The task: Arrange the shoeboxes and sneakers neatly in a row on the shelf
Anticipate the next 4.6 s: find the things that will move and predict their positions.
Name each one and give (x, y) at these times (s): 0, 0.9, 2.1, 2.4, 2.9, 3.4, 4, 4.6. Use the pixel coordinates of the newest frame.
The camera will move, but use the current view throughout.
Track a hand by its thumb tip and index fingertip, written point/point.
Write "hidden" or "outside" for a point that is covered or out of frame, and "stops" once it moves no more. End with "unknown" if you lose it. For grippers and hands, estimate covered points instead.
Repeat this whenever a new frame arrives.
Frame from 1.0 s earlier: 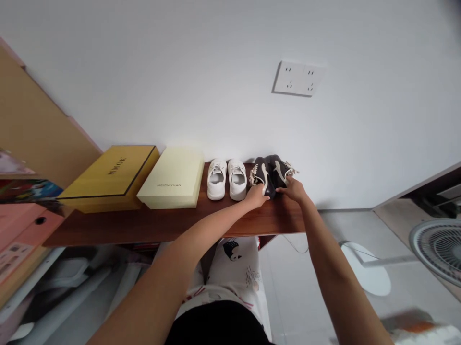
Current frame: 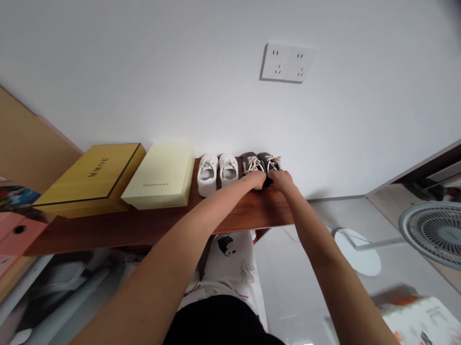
yellow shoebox: (94, 178) (94, 178) (90, 179) (61, 169) (98, 179) stops
left hand: (260, 192)/(263, 185) (195, 262)/(203, 258) (67, 198)/(63, 204) (76, 193)/(57, 192) (115, 217)/(116, 215) (115, 215)/(118, 215) (137, 213)/(134, 204) (212, 176)/(211, 178)
right hand: (271, 187)/(271, 178) (198, 256)/(192, 248) (165, 193)/(171, 200) (146, 192)/(161, 191) (152, 214)/(149, 212) (155, 215)/(152, 215) (181, 212)/(180, 203) (232, 185)/(240, 185)

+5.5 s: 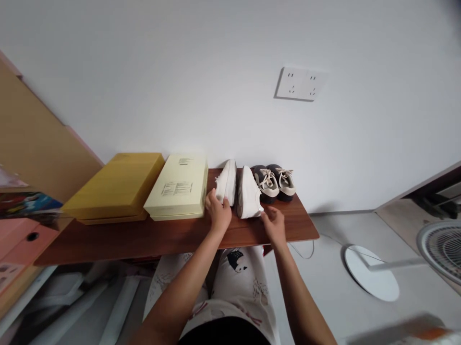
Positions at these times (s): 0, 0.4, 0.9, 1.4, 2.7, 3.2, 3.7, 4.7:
yellow shoebox: (117, 186) (117, 186) (117, 186) (117, 186) (117, 186) (113, 188) (121, 185) (95, 185)
left hand: (224, 197)/(217, 187) (280, 195)/(277, 187) (273, 181)/(270, 182) (269, 213)/(264, 200) unknown
right hand: (263, 211)/(269, 207) (281, 187)/(289, 182) (300, 184)/(298, 185) (305, 206)/(308, 204) (116, 233)/(127, 217) (115, 191)/(140, 182) (123, 191)/(151, 185) (102, 197)/(123, 190)

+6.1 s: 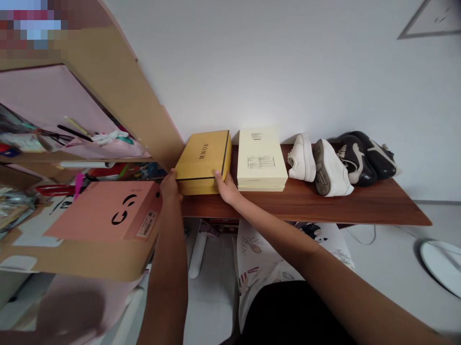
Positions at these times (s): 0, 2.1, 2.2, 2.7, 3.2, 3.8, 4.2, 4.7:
cream shoebox: (261, 159) (259, 157) (267, 157) (276, 154) (264, 159) (259, 158) stops
left hand: (175, 170)/(176, 171) (265, 179)/(255, 160) (260, 179)/(251, 167) (257, 177)/(259, 179) (247, 169)/(241, 164) (241, 172)/(235, 166) (292, 185)/(281, 169) (315, 172)/(294, 165)
right hand: (215, 171)/(223, 170) (280, 176)/(272, 173) (288, 165)/(278, 159) (309, 163)/(304, 153) (291, 173)/(278, 171) (286, 171)/(276, 171) (344, 181)/(343, 173) (333, 187)/(329, 180)

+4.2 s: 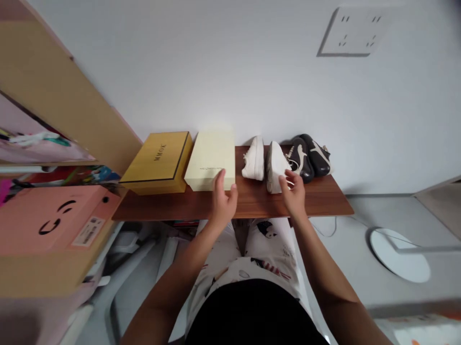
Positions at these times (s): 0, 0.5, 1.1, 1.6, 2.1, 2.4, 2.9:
white sneaker: (277, 167) (277, 168) (278, 161) (269, 158) stops
black sneaker with beige laces: (299, 159) (299, 159) (299, 159) (299, 159) (299, 159) (300, 159) (293, 151)
left hand: (233, 186)/(224, 172) (265, 174)/(249, 168) (262, 177)/(262, 164) (255, 179)/(257, 167) (269, 178)/(267, 161) (309, 181)/(300, 168) (303, 177)/(303, 167)
right hand: (279, 182)/(284, 174) (275, 187)/(276, 181) (274, 184)/(278, 178) (266, 181)/(266, 171) (285, 168)/(288, 160) (320, 168)/(324, 168) (318, 171)/(320, 163)

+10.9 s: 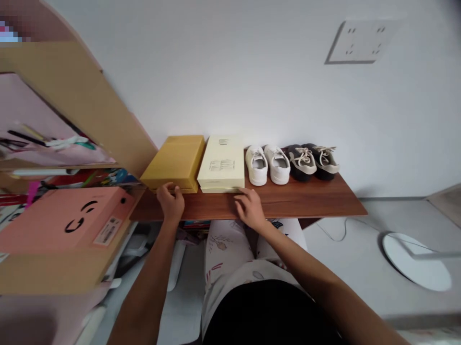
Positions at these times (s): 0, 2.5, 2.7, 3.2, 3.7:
left hand: (179, 189)/(176, 185) (319, 180)/(306, 169) (290, 199)/(284, 190) (189, 207)/(188, 201) (127, 176)/(138, 177)
right hand: (239, 203)/(236, 198) (339, 174)/(345, 175) (333, 194)/(340, 191) (241, 216)/(241, 210) (174, 173)/(181, 168)

